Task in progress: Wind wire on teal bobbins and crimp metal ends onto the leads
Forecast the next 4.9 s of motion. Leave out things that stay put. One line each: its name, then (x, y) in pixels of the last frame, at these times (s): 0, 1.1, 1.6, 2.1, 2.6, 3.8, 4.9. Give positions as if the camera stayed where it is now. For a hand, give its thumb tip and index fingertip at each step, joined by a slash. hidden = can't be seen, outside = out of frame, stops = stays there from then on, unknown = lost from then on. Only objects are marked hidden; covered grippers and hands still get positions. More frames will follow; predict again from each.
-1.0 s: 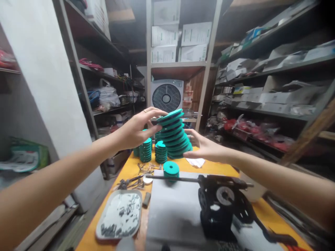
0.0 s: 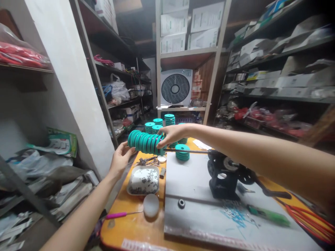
stack of teal bobbins: (147, 142) (180, 151) (181, 153) (181, 153) (182, 152) (194, 151) (196, 153)
left hand: (136, 146)/(134, 142) (165, 156)/(160, 149) (157, 155)/(155, 150) unknown
right hand: (156, 148)/(157, 139) (195, 155)/(181, 140) (166, 158)/(164, 144) (167, 158)/(164, 143) (167, 161)/(163, 137) (213, 153)/(201, 144) (181, 144)/(179, 149)

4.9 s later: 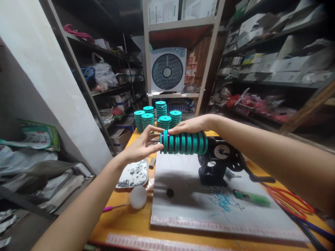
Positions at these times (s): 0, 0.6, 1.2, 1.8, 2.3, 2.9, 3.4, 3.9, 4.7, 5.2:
teal bobbin: (164, 142) (141, 140) (142, 139) (152, 162) (162, 162) (148, 146) (158, 148) (140, 144) (156, 141) (163, 141)
left hand: (164, 146)/(163, 134) (148, 142)/(148, 130) (141, 130)/(140, 130) (162, 163)/(152, 148) (174, 168)/(166, 142) (159, 146)/(157, 129) (168, 155)/(166, 129) (141, 127)/(140, 132) (153, 136)/(160, 126) (164, 139)/(167, 130)
right hand: (169, 133)/(168, 139) (169, 139)/(169, 137) (168, 137)/(169, 135) (170, 138)/(170, 130) (172, 139)/(167, 130) (173, 152)/(165, 130) (174, 145)/(166, 130) (173, 143)/(167, 128) (173, 144)/(167, 127) (174, 145)/(166, 130)

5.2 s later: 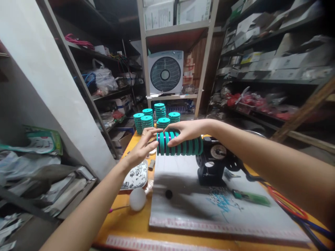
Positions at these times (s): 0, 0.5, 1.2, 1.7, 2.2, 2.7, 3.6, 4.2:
small black nut: (169, 194) (169, 194) (169, 194) (169, 194) (169, 194) (169, 194) (158, 164) (150, 142)
left hand: (160, 141)/(163, 132) (170, 141)/(172, 132) (171, 143)/(172, 133) (186, 140)/(184, 131) (186, 140)/(184, 132) (175, 128)/(174, 128) (168, 204)/(181, 198) (151, 140)/(149, 137)
right hand: (169, 147)/(164, 132) (174, 151)/(171, 136) (176, 130)/(171, 131) (194, 132)/(186, 132) (204, 152)/(191, 139) (186, 135)/(179, 129) (157, 149)/(164, 139) (157, 148)/(160, 136)

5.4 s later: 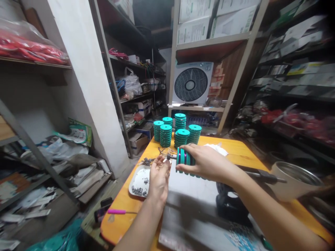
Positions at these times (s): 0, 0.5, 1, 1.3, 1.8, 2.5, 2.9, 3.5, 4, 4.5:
small black nut: (169, 157) (170, 156) (170, 155) (170, 155) (171, 157) (173, 158) (174, 157) (175, 156) hidden hidden
left hand: (169, 156)/(162, 154) (169, 156)/(163, 154) (171, 154)/(166, 149) (170, 154)/(167, 150) (173, 157)/(168, 150) (173, 158)/(169, 150) (170, 155)/(170, 150) (175, 151)/(175, 145) (177, 153)/(173, 144) (176, 154)/(170, 150)
right hand: (178, 165)/(181, 150) (178, 165)/(181, 150) (178, 165)/(180, 149) (177, 165)/(180, 149) (177, 165)/(179, 150) (177, 165)/(180, 150) (177, 165)/(180, 150) (177, 165)/(180, 149) (178, 155)/(181, 151) (180, 150)/(186, 156)

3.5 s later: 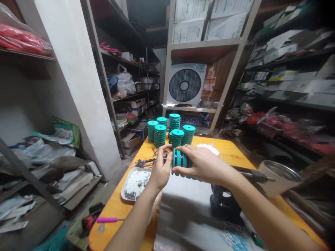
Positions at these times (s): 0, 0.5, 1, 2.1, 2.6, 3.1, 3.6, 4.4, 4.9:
left hand: (171, 153)/(170, 147) (174, 155)/(169, 146) (172, 156)/(166, 152) (175, 155)/(168, 148) (174, 155)/(170, 149) (172, 155)/(166, 146) (171, 155)/(167, 146) (188, 180)/(189, 179) (187, 180)/(191, 183)
right hand: (173, 168)/(176, 151) (175, 157)/(177, 153) (177, 152)/(182, 158) (181, 147)/(180, 153) (181, 147)/(178, 151) (181, 147)/(180, 152) (180, 148)/(178, 149) (205, 204)/(221, 186) (208, 190)/(208, 183)

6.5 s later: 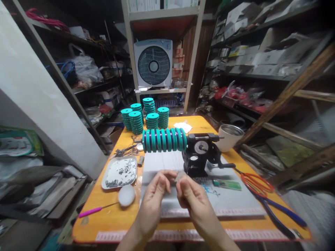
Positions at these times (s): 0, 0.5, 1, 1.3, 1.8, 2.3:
left hand: (162, 176)/(167, 191) (173, 232)/outside (166, 247)/(177, 237) (178, 184)/(186, 173) (181, 222)/(182, 240) (183, 236)/outside
right hand: (181, 179)/(181, 198) outside/(176, 207) (176, 195)/(174, 213) (175, 237)/outside (216, 147)/(219, 136) (213, 148)/(212, 139)

